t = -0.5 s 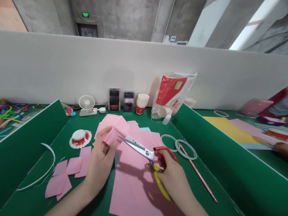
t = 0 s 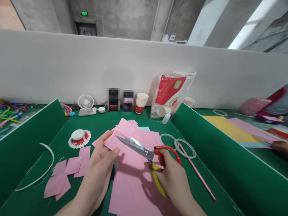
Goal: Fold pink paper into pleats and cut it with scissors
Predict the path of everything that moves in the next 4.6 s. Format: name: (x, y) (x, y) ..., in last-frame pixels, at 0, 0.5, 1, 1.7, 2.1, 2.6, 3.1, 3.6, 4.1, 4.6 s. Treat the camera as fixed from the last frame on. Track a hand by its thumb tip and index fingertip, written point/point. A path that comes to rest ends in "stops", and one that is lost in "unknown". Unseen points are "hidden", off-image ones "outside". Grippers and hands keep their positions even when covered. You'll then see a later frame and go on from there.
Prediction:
scissors with red and yellow handles: (149, 155) (151, 158) (146, 167) (139, 182) (140, 178) (140, 178) (134, 190) (145, 173) (164, 159) (163, 158)
folded pink paper: (119, 134) (119, 132) (113, 139) (93, 166) (100, 145) (101, 142) (82, 174) (85, 175) (125, 189) (133, 174)
left hand: (120, 144)/(115, 129) (121, 146)/(103, 122) (116, 138)/(122, 131) (107, 132)/(114, 144) (115, 141)/(112, 144) (114, 143)/(116, 140) (108, 148)/(101, 163) (92, 154)/(88, 160) (134, 172)/(138, 178) (129, 151)/(135, 153)
right hand: (146, 160)/(153, 154) (144, 164)/(151, 161) (143, 193)/(146, 179) (146, 215)/(144, 195) (141, 208)/(142, 193) (155, 210)/(140, 194) outside/(135, 200) (141, 197)/(144, 171) (148, 170)/(147, 167) (140, 167)/(150, 164)

